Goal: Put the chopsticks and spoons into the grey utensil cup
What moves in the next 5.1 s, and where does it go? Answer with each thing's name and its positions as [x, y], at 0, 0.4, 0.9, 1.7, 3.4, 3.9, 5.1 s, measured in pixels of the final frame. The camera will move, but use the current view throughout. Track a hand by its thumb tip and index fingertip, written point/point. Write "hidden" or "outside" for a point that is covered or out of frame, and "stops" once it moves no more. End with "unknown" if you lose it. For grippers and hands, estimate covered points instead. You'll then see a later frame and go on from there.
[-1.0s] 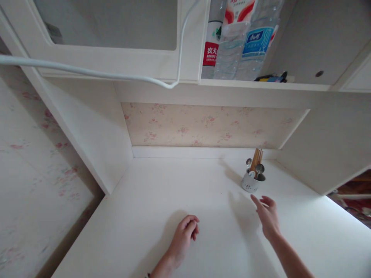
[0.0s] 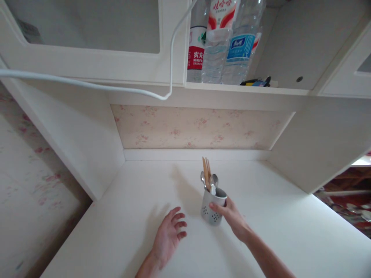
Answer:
grey perforated utensil cup: [213, 207] [175, 255] [165, 252] [158, 261] hidden hidden hidden
bunch of chopsticks and spoons: [208, 176] [162, 214] [153, 215] [153, 217] [131, 188] [145, 170] [139, 185]
white ceramic spoon: [213, 188] [171, 226] [165, 222] [159, 217] hidden hidden hidden
left hand: [173, 213]/[179, 208] [151, 202]/[158, 193] [148, 201]/[157, 195] [153, 202]/[158, 196] [144, 175]/[138, 172] [150, 170]/[145, 170] [140, 170]/[139, 167]
right hand: [211, 204]/[210, 194] [175, 254]/[172, 237] [166, 244]/[163, 239] [160, 249]/[156, 246] unknown

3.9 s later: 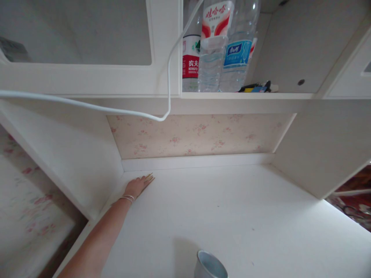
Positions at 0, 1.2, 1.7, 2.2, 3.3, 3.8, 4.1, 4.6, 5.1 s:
grey perforated utensil cup: hidden hidden hidden outside [171, 180] [165, 177] stops
bunch of chopsticks and spoons: [145, 181] [138, 199] [135, 192] [134, 189] [129, 197] stops
left hand: [149, 181]/[145, 181] [139, 182]/[138, 178] [145, 198]/[147, 193] [146, 192]/[144, 187] outside/[148, 264] [147, 274]/[150, 264] [169, 247]/[173, 253] [173, 254]/[168, 272] [172, 253]/[165, 271]

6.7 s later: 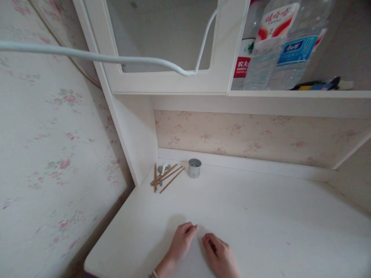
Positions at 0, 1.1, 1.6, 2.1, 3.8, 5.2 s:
bunch of chopsticks and spoons: [164, 177] [164, 177] [164, 177] [164, 177] [166, 174] [166, 208]
left hand: [198, 225]/[191, 236] [199, 226]/[192, 237] [200, 225]/[192, 236] [198, 224]/[192, 236] [175, 170]/[172, 167] [178, 210]/[179, 199]
right hand: [204, 237]/[202, 242] [205, 238]/[202, 242] [205, 238]/[202, 243] [204, 238]/[202, 243] [206, 229]/[204, 237] [206, 238]/[204, 245]

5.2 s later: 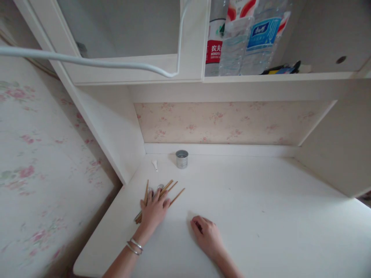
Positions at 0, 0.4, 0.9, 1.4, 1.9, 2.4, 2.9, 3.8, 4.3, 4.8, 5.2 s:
grey perforated utensil cup: [182, 159] [182, 159] [182, 159] [182, 159] [182, 159] [182, 159] [182, 159] [198, 175] [209, 196] stops
white ceramic spoon: [155, 164] [155, 164] [155, 161] [161, 166] [174, 189] [173, 195] stops
left hand: [168, 201]/[168, 191] [171, 197]/[169, 188] [163, 169]/[162, 166] [162, 169]/[160, 166] [165, 198]/[174, 192] [166, 205]/[173, 202] [176, 240]/[184, 238] [177, 240]/[184, 241] [179, 242]/[186, 243] [163, 221]/[165, 219] [147, 204]/[142, 211]
right hand: [194, 221]/[192, 227] [193, 222]/[192, 228] [194, 217]/[192, 221] [194, 216]/[192, 221] [193, 218]/[191, 224] [192, 218]/[191, 223] [181, 182]/[183, 173] [202, 178]/[202, 177] [215, 202]/[213, 201] [216, 207]/[212, 200] [227, 220]/[226, 211]

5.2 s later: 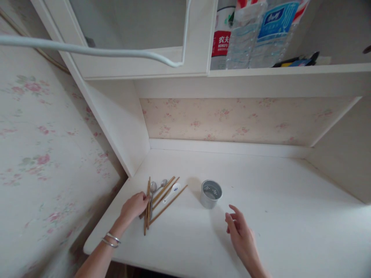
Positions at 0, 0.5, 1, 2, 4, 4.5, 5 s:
wooden chopstick: [146, 207] [148, 199] [195, 168] [212, 176] stops
wooden chopstick: [149, 204] [149, 204] [149, 204] [149, 204] [142, 188] [207, 171] [218, 172]
left hand: [150, 195]/[146, 202] [149, 189]/[147, 195] [193, 163]/[192, 168] [212, 176]/[212, 178] unknown
right hand: [228, 216]/[227, 207] [228, 219]/[226, 213] [228, 218]/[224, 214] [226, 218]/[222, 217] [143, 197]/[142, 187] [206, 170]/[204, 168] [218, 171]/[215, 173]

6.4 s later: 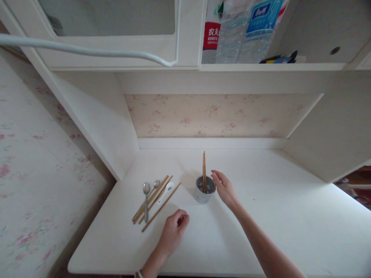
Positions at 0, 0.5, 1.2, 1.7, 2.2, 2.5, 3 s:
wooden chopstick: [150, 198] [157, 190] [165, 172] [194, 157] [203, 171] stops
left hand: [188, 215]/[189, 221] [155, 193]/[155, 196] [165, 175]/[164, 178] [197, 157]/[194, 158] [205, 174]/[204, 175] stops
right hand: [214, 174]/[210, 172] [227, 197]/[223, 196] [226, 197]/[222, 197] stops

